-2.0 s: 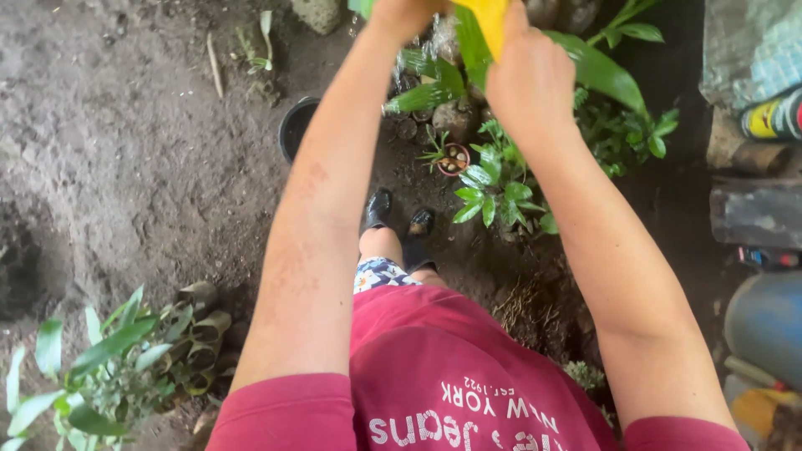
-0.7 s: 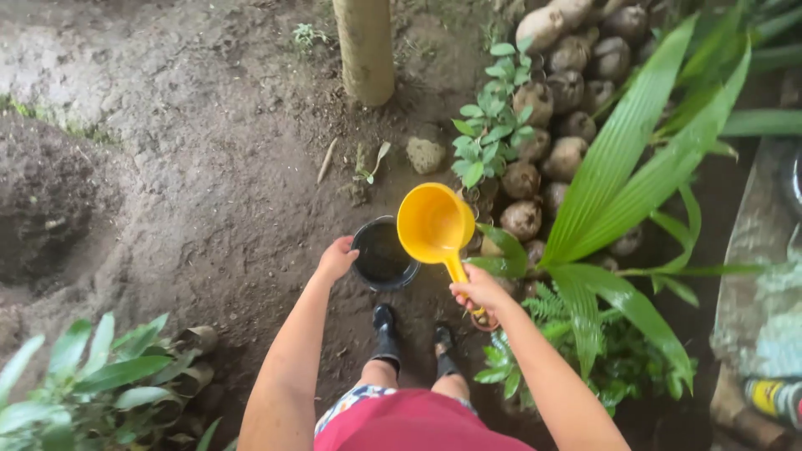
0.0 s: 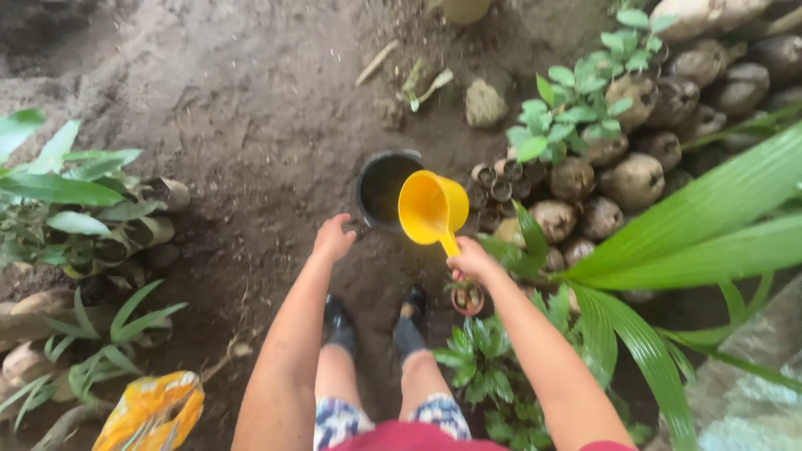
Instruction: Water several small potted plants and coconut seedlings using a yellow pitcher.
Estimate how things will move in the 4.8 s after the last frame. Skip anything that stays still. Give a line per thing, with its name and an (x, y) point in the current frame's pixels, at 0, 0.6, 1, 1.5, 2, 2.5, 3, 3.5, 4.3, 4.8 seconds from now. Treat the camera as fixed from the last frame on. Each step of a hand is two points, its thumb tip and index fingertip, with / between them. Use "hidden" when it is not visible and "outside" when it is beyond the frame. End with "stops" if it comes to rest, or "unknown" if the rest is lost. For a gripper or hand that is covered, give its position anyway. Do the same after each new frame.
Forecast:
yellow plastic dipper pitcher: (434, 209) (408, 195) (404, 187) (390, 199) (368, 215) (405, 216) (516, 286) (658, 336) (677, 187) (721, 38)
black plastic bucket: (390, 190) (390, 190) (390, 190) (391, 201) (341, 233) (346, 248) stops
left hand: (354, 234)/(346, 215) (355, 218)/(347, 203) (367, 217)/(351, 200) (363, 216)/(353, 212) (315, 241)/(311, 238) (337, 203)/(340, 194) (410, 281)/(415, 265) (581, 376)/(555, 329) (609, 218)/(612, 218) (655, 46)/(651, 55)
right hand: (448, 261)/(448, 246) (425, 227)/(427, 221) (419, 217)/(421, 218) (404, 234)/(404, 233) (394, 261)/(391, 257) (418, 291)/(413, 276) (503, 396)/(497, 364) outside/(611, 428) (663, 309)/(654, 298) (660, 94)/(646, 95)

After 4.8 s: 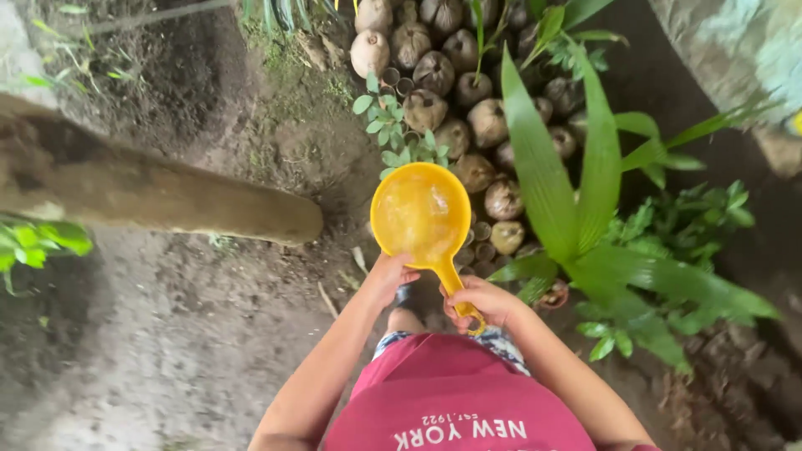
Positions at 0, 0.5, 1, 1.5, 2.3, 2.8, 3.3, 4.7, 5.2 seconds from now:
yellow plastic dipper pitcher: (421, 217) (447, 208) (476, 185) (422, 12) outside outside outside (516, 147) (561, 223)
left hand: (412, 255)/(414, 243) (430, 243)/(440, 239) (438, 190)/(441, 206) outside/(395, 12) outside outside (389, 21)/(387, 14) (469, 153)/(464, 147) (514, 193)/(520, 199)
right hand: (451, 298)/(446, 293) (443, 282)/(446, 276) (485, 259)/(488, 255) (429, 91)/(435, 95) (431, 19)/(438, 26) (425, 9)/(429, 15) (446, 81)/(451, 85) (499, 225)/(505, 232) (534, 308)/(537, 310)

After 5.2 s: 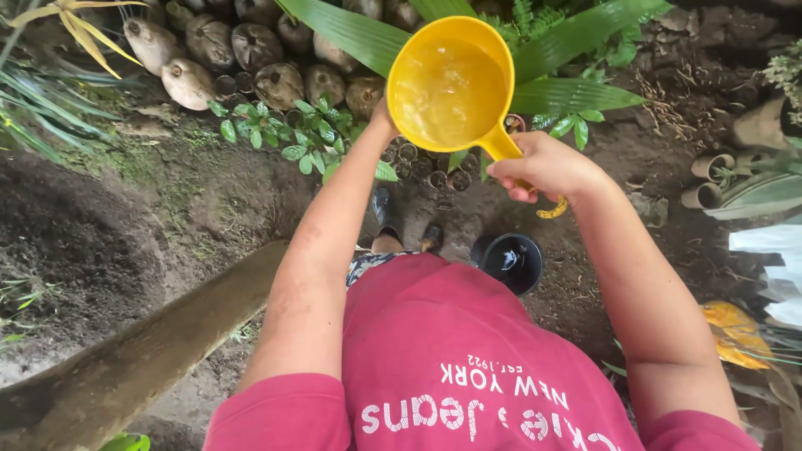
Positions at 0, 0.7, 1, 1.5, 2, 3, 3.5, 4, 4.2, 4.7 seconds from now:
yellow plastic dipper pitcher: (451, 86) (550, 122) (606, 88) outside outside outside outside outside outside outside
left hand: (407, 88)/(417, 87) (452, 113)/(450, 120) (444, 76)/(438, 73) outside outside outside outside (221, 41)/(219, 49) (255, 51)/(256, 53) outside
right hand: (491, 173)/(496, 171) (588, 209)/(570, 192) (622, 184)/(613, 171) (595, 34)/(603, 42) outside outside outside outside outside outside

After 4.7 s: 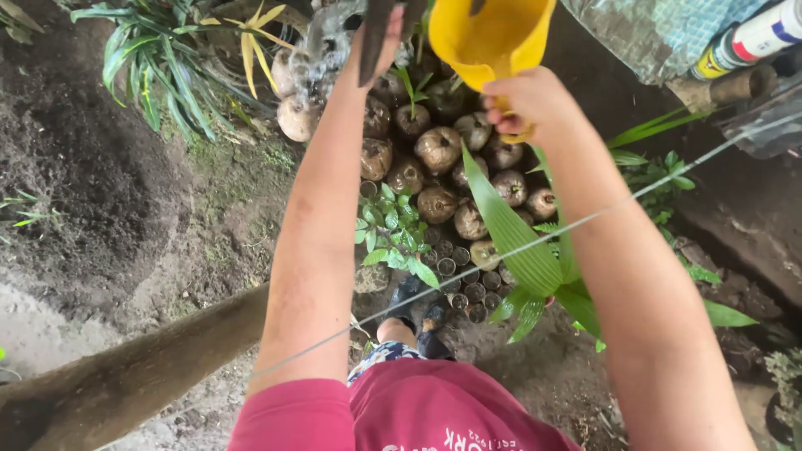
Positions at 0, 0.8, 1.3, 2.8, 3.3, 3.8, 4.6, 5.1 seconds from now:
yellow plastic dipper pitcher: (491, 34) (521, 60) (552, 96) (654, 56) (684, 117) (751, 219) (777, 446) outside
left hand: (396, 25)/(403, 15) (416, 157)/(415, 140) (408, 130)/(411, 120) (572, 7)/outside (541, 114)/(546, 89) (612, 186)/(625, 155) (713, 389)/(742, 364) outside
right hand: (488, 90)/(490, 94) (515, 115)/(523, 136) (560, 148)/(562, 154) (636, 149)/(682, 100) (641, 217)/(683, 176) (682, 302)/(729, 266) outside outside

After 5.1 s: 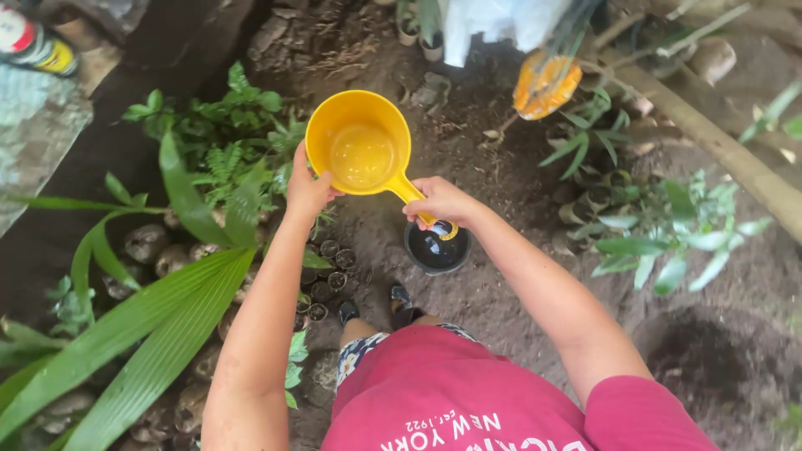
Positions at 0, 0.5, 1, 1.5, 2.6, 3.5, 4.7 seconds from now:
yellow plastic dipper pitcher: (358, 143) (436, 138) (448, 173) (469, 208) (480, 247) (447, 248) (467, 259)
left hand: (328, 175)/(306, 140) (395, 157)/(388, 114) (406, 176)/(415, 144) (426, 207)/(441, 175) (414, 247)/(414, 221) (428, 237)/(436, 215) (433, 230)/(430, 219)
right hand: (406, 211)/(404, 206) (455, 219)/(453, 210) (448, 247)/(444, 240) (456, 287)/(455, 283) (467, 299)/(473, 281) (452, 274)/(454, 270) (461, 336)/(461, 325)

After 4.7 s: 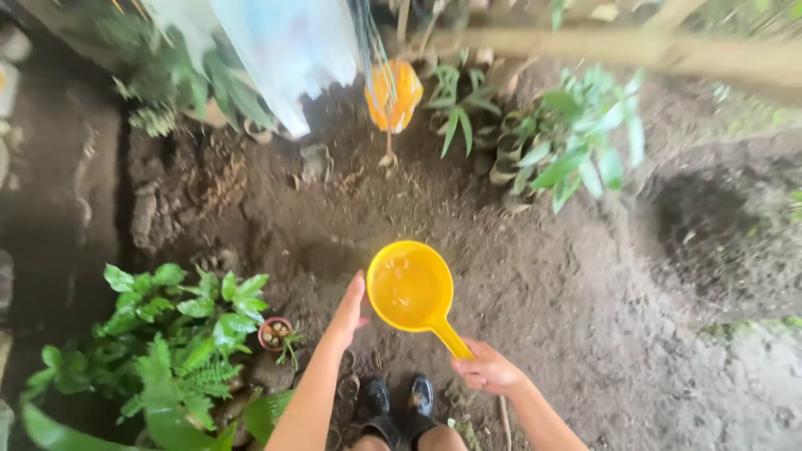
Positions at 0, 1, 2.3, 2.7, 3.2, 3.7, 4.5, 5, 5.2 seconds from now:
yellow plastic dipper pitcher: (410, 287) (549, 346) (670, 431) outside outside outside outside outside outside
left hand: (361, 284)/(358, 274) (517, 388)/(499, 321) (624, 412)/(639, 412) outside outside outside outside outside outside
right hand: (456, 365)/(451, 353) (568, 382)/(578, 343) (645, 438)/(662, 428) outside outside outside outside outside outside

